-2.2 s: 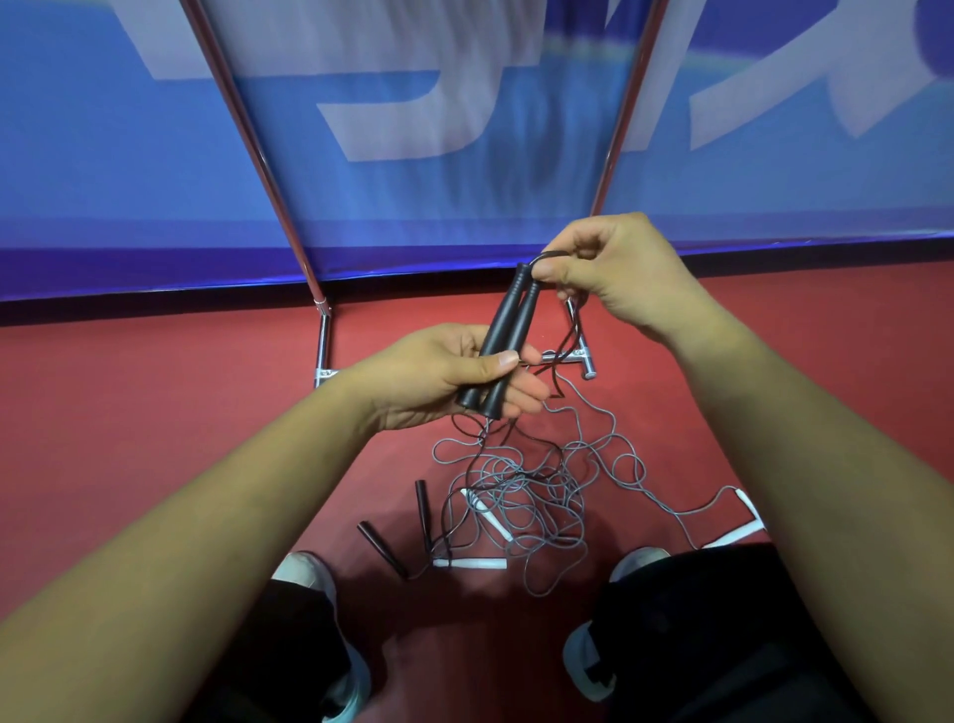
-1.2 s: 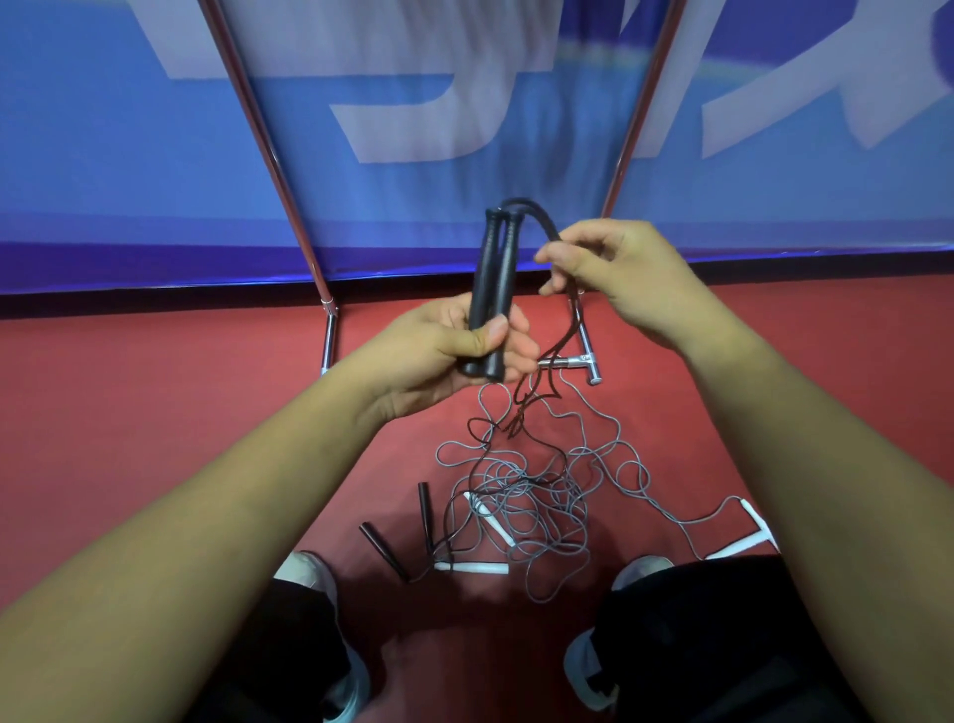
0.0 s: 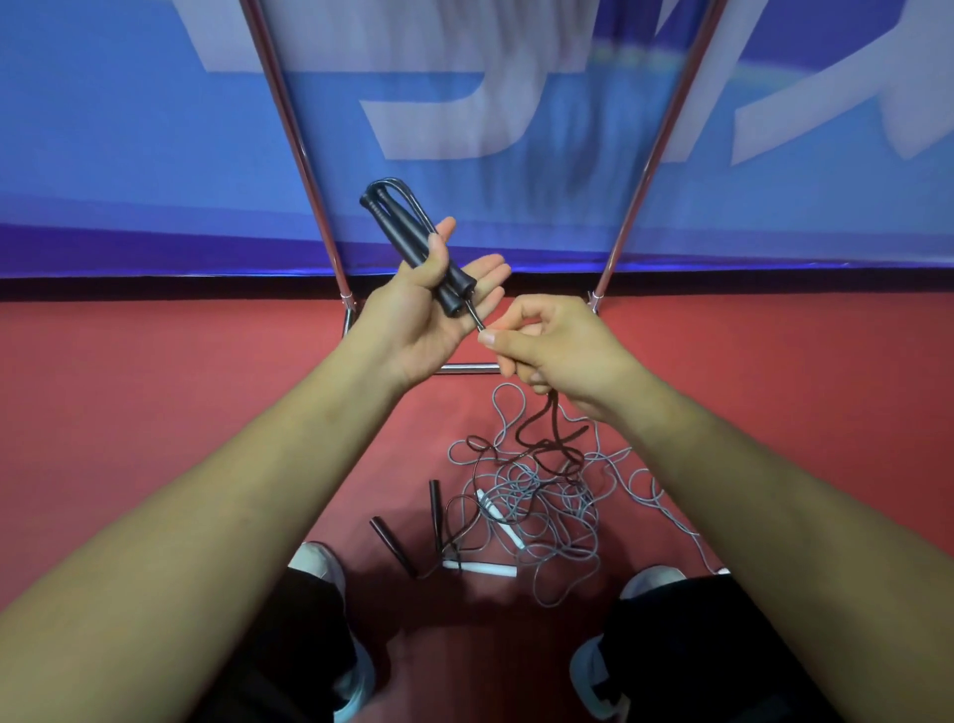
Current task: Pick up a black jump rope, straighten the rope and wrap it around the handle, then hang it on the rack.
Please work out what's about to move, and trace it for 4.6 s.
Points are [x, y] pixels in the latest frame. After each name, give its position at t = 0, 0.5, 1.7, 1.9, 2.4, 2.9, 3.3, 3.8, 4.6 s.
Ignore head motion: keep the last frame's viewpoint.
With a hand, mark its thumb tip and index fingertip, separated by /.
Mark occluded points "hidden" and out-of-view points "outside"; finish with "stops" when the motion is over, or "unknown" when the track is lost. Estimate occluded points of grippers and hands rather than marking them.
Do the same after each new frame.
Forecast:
black jump rope: [419, 247] [382, 241] [385, 269] [361, 246] [362, 241] [481, 291] [520, 346] [534, 332] [470, 243]
left hand: [442, 237]/[457, 224] [413, 229]/[428, 244] [412, 250]/[426, 246] [380, 219]/[402, 224] [393, 233]/[396, 252] [495, 321]/[473, 324] [532, 368]/[486, 386] [530, 361]/[509, 375] [458, 245]/[458, 259]
right hand: [482, 335]/[497, 341] [483, 344]/[472, 349] [542, 332]/[544, 361] [536, 338]/[536, 363] [513, 362]/[517, 379] [560, 307]/[569, 312] [582, 309]/[578, 308] [573, 316]/[570, 313] [553, 321]/[548, 343]

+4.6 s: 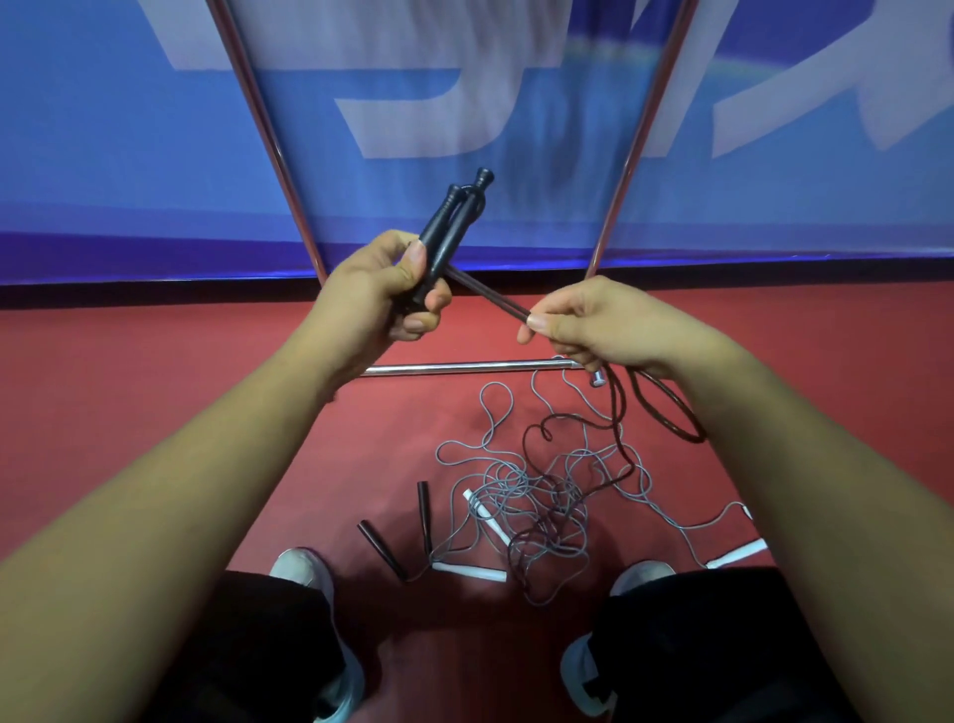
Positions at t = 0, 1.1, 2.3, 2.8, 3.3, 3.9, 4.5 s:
black jump rope: [441, 243] [478, 388] [411, 227] [400, 244] [436, 219] [440, 297] [500, 352]
left hand: [429, 245]/[429, 260] [469, 410]/[467, 402] [401, 226]/[387, 231] [404, 246]/[403, 249] [434, 240]/[429, 238] [444, 324]/[426, 299] [489, 367]/[484, 370]
right hand: [529, 321]/[525, 343] [526, 290]/[528, 301] [525, 335]/[513, 339] [538, 362]/[510, 354] [497, 359]/[503, 363] [491, 323]/[493, 337] [532, 303]/[536, 304]

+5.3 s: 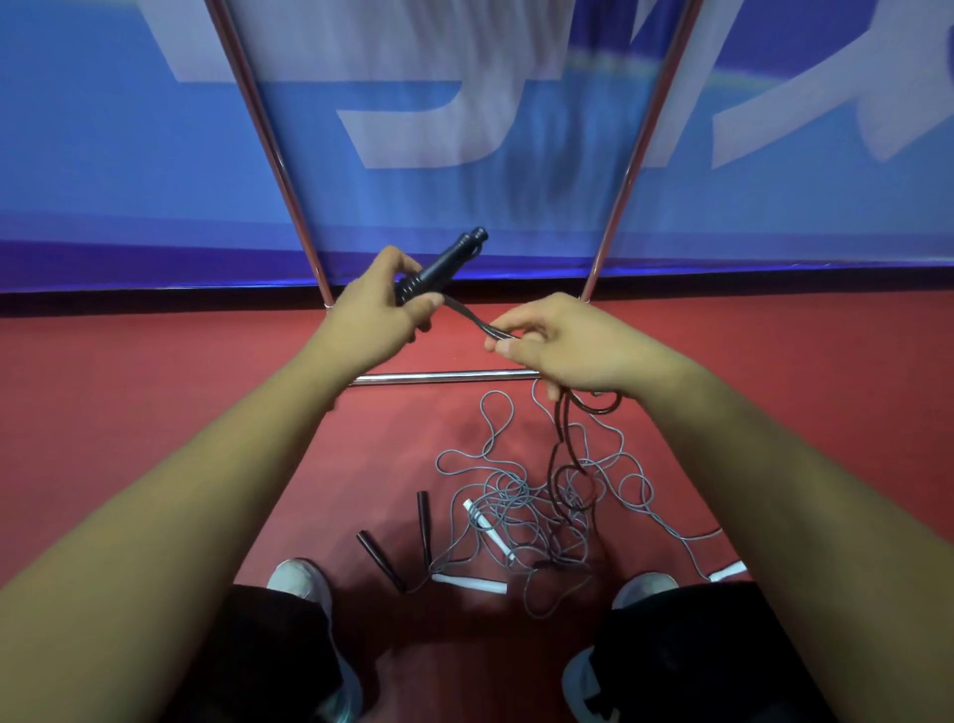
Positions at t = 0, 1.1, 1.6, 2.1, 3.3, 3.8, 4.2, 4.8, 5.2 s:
black jump rope: [432, 276] [451, 261] [416, 243] [374, 230] [422, 300] [494, 386] [451, 277] [438, 282] [471, 347]
left hand: [437, 295]/[419, 283] [440, 265]/[459, 250] [408, 238]/[409, 247] [371, 224]/[371, 231] [426, 314]/[412, 286] [496, 410]/[500, 401] [454, 279]/[463, 258] [450, 288]/[447, 282] [478, 365]/[476, 336]
right hand: [496, 344]/[486, 351] [517, 319]/[501, 320] [514, 339]/[503, 330] [529, 342]/[514, 326] [488, 334]/[503, 347] [532, 274]/[534, 288] [525, 303]/[524, 335] [503, 327]/[514, 347] [497, 336]/[505, 345]

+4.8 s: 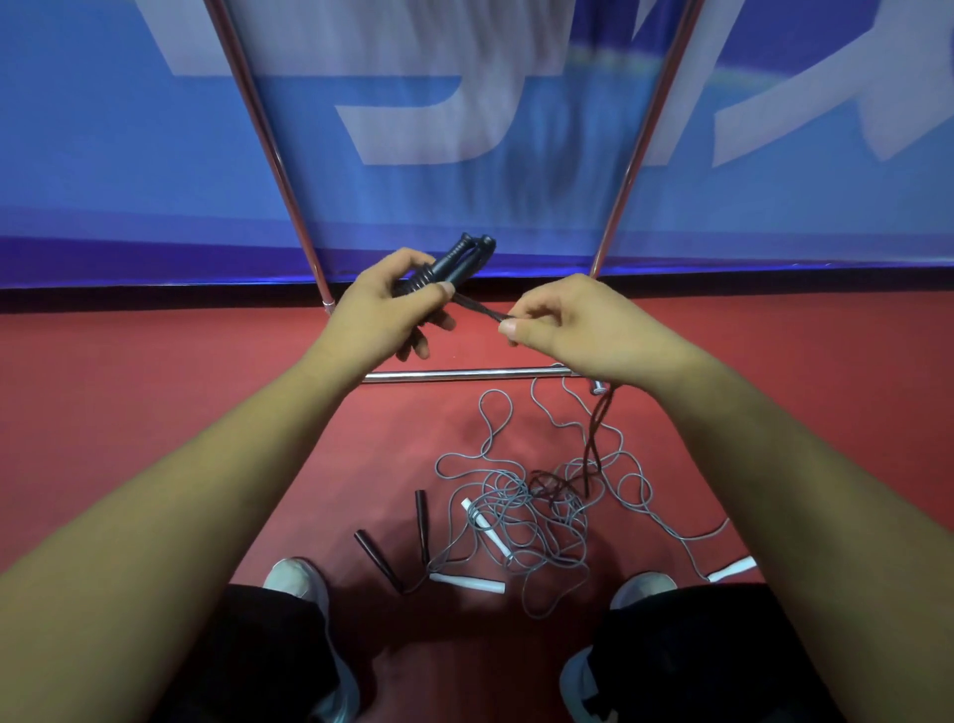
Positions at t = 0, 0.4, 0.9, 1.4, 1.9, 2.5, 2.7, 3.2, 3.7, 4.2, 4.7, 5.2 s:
black jump rope: [437, 279] [470, 345] [486, 342] [450, 282] [440, 286] [491, 369] [476, 336] [453, 286] [436, 294] [489, 359] [440, 297] [428, 307]
left hand: [448, 285]/[445, 279] [477, 363]/[474, 334] [504, 360]/[487, 360] [446, 259]/[468, 253] [460, 294]/[445, 281] [522, 391]/[501, 370] [504, 360]/[491, 351] [464, 256]/[485, 252] [460, 309]/[444, 289] [528, 383]/[504, 369] [455, 255]/[477, 255] [450, 267]/[454, 278]
right hand: [502, 325]/[513, 346] [496, 334]/[504, 343] [519, 308]/[521, 310] [529, 294]/[520, 315] [498, 339]/[512, 349] [506, 318]/[515, 321] [531, 302]/[536, 314] [518, 313]/[512, 345] [496, 334]/[504, 342] [514, 300]/[521, 317] [535, 310]/[531, 332] [515, 314]/[518, 326]

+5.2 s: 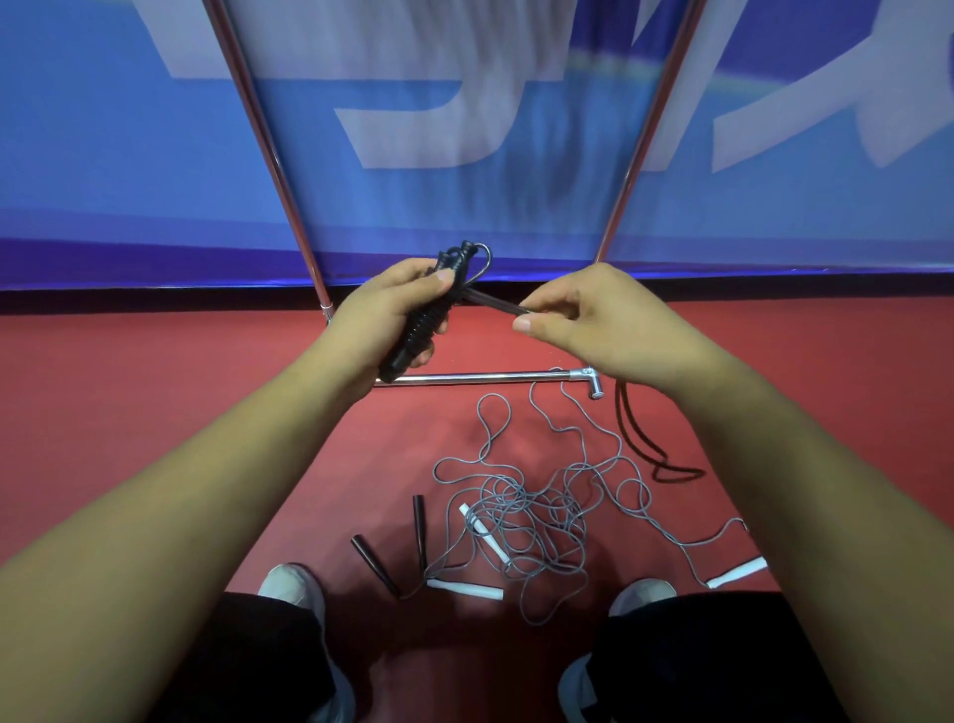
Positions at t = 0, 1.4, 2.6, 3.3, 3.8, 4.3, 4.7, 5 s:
black jump rope: [428, 313] [465, 325] [427, 331] [467, 328] [485, 345] [444, 312] stops
left hand: [450, 272]/[454, 284] [491, 295]/[510, 266] [462, 290]/[460, 295] [481, 351]/[477, 309] [524, 377]/[526, 349] [455, 251]/[475, 282] [439, 240]/[489, 260] [465, 270]/[462, 274]
right hand: [516, 320]/[519, 332] [541, 303]/[534, 318] [514, 346]/[523, 358] [508, 356]/[511, 367] [510, 318]/[527, 318] [517, 306]/[503, 305] [514, 324]/[499, 327] [519, 335]/[509, 339]

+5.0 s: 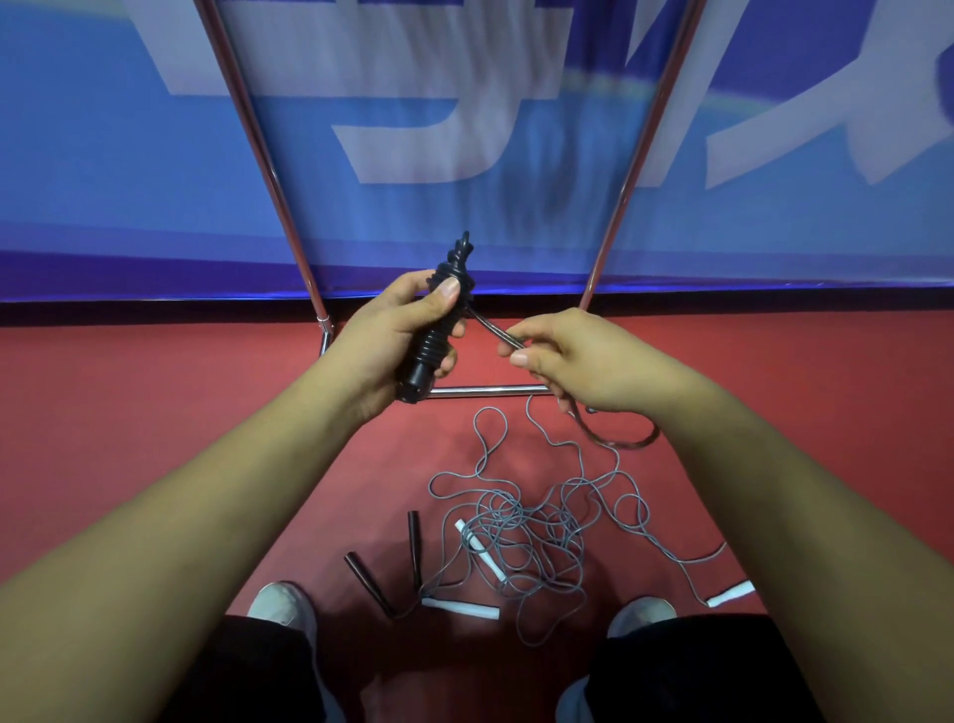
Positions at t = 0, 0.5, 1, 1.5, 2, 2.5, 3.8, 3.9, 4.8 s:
black jump rope: [435, 323] [443, 342] [467, 374] [457, 339] [450, 332] [459, 342] [471, 340] [466, 338] [483, 340]
left hand: [459, 287]/[455, 290] [464, 368]/[451, 327] [497, 411]/[502, 371] [468, 279]/[507, 293] [450, 273]/[466, 282] [485, 307]/[487, 278] [477, 287]/[498, 281] [472, 284]/[493, 278] [500, 303]/[499, 274]
right hand: [513, 352]/[503, 356] [499, 385]/[530, 400] [504, 340]/[516, 343] [515, 315]/[498, 321] [519, 330]/[516, 283] [519, 312]/[512, 311] [506, 302]/[501, 289] [519, 284]/[493, 281] [515, 297]/[519, 298]

